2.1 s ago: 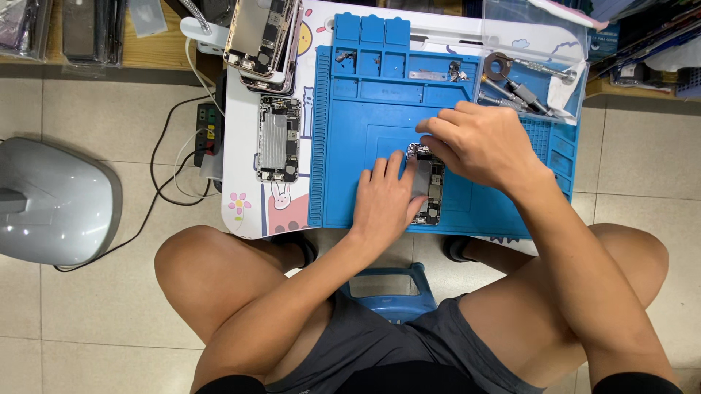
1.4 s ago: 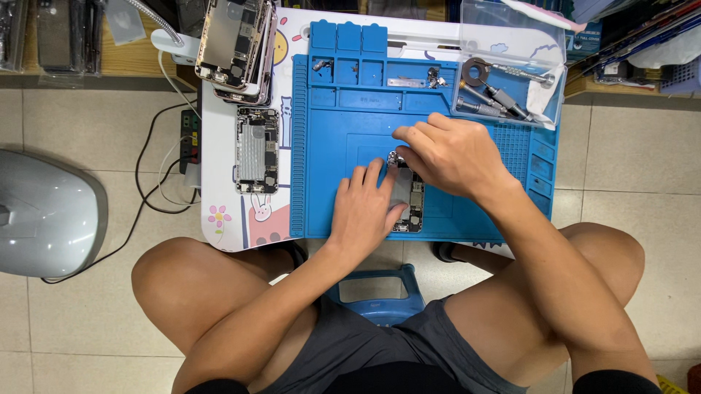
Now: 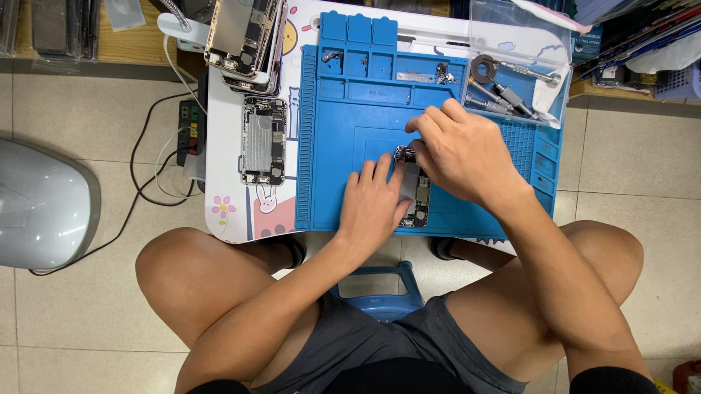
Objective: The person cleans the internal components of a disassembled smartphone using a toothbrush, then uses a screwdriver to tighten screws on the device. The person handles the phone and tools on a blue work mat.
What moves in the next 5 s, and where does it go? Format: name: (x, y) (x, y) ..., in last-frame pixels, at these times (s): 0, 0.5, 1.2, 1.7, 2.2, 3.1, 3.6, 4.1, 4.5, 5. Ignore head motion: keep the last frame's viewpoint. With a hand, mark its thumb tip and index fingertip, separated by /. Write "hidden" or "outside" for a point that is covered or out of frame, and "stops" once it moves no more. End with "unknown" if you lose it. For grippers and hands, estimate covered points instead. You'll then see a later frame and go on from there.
blue precision screwdriver: hidden hidden hidden hidden hidden hidden (459, 144) (510, 169) (527, 172) (522, 174)
left hand: (409, 203)/(400, 166) (408, 203)/(400, 166) (409, 202)/(400, 166) (409, 201)/(399, 166) (411, 200)/(399, 165) (410, 200)/(399, 164) (413, 190)/(400, 155) (412, 181)/(402, 154) (359, 115)/(341, 90) (361, 111)/(336, 85)
right hand: (415, 138)/(419, 133) (413, 135)/(422, 137) (413, 138)/(417, 131) (416, 136)/(422, 134) (412, 141)/(423, 146) (413, 132)/(422, 142) (458, 135)/(454, 119) (505, 158)/(505, 152) (529, 164)/(525, 162) (521, 166)/(518, 165)

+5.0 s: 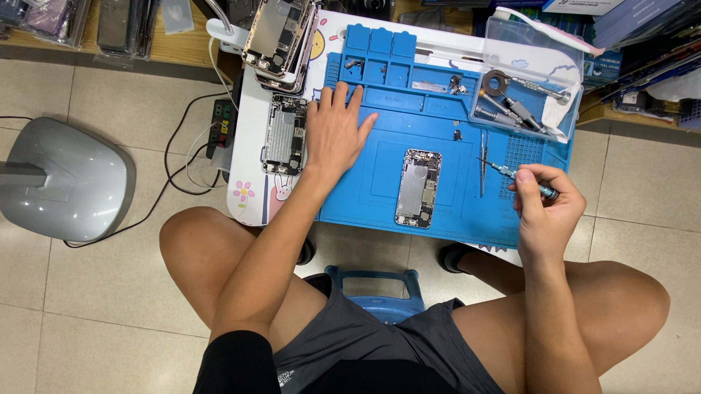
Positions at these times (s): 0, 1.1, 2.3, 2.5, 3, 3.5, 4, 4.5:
blue precision screwdriver: (521, 178) (508, 174) (511, 174) (519, 177) (505, 183) (502, 176) (510, 155) (503, 183)
left hand: (376, 113)/(355, 88) (368, 111)/(352, 94) (356, 89)/(351, 90) (353, 78)/(353, 86) (354, 84)/(353, 90) (355, 82)/(352, 85) (384, 136)/(387, 145) (430, 180)/(438, 182)
right hand: (521, 171)/(519, 170) (508, 163)/(507, 160) (511, 165)/(510, 163) (518, 169)/(518, 166) (502, 172)/(501, 170) (502, 166)/(497, 167) (490, 150)/(499, 151) (476, 165)/(482, 166)

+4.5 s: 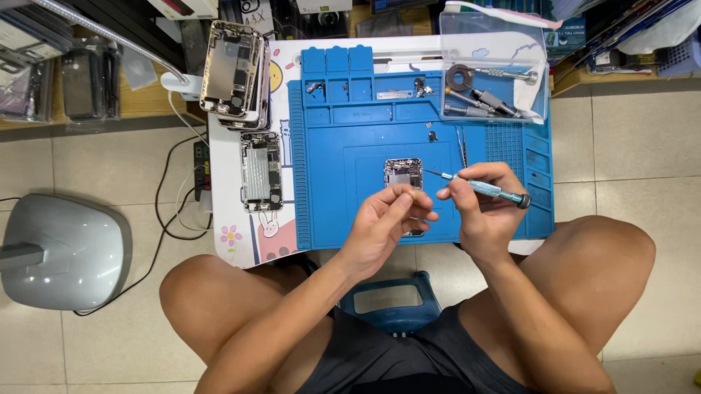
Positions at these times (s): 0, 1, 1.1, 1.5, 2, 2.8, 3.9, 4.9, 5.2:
blue precision screwdriver: (482, 188) (470, 204) (469, 203) (468, 206) (490, 226) (490, 228) (422, 160) stops
left hand: (409, 197)/(419, 197) (407, 197)/(417, 197) (406, 196)/(418, 194) (409, 198)/(416, 197) (421, 232)/(420, 221) (425, 242)/(422, 222) (390, 200)/(379, 173) stops
right hand: (451, 175)/(459, 174) (438, 195)/(447, 198) (438, 194)/(447, 196) (436, 198)/(444, 202) (458, 225)/(464, 225) (455, 229)/(462, 227) (404, 155)/(407, 160) stops

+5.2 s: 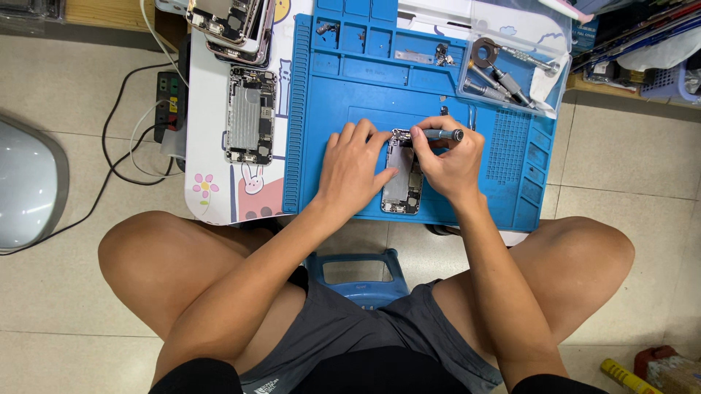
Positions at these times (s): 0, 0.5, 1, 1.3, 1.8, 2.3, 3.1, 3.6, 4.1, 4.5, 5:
blue precision screwdriver: (435, 135) (443, 131) (456, 132) (456, 134) (459, 139) (459, 138) (448, 129) (436, 128) (434, 129) stops
left hand: (392, 171)/(388, 138) (394, 160)/(389, 140) (401, 138)/(403, 129) (402, 139)/(403, 131) (404, 143)/(406, 139) (408, 142)/(410, 138) (398, 167)/(394, 137) stops
right hand: (416, 125)/(419, 130) (422, 125)/(422, 128) (438, 126)/(429, 127) (435, 130)/(428, 129) (436, 134)/(429, 133) (437, 134)/(429, 134) (425, 122)/(425, 128) (418, 121)/(417, 127) (415, 123)/(417, 128) stops

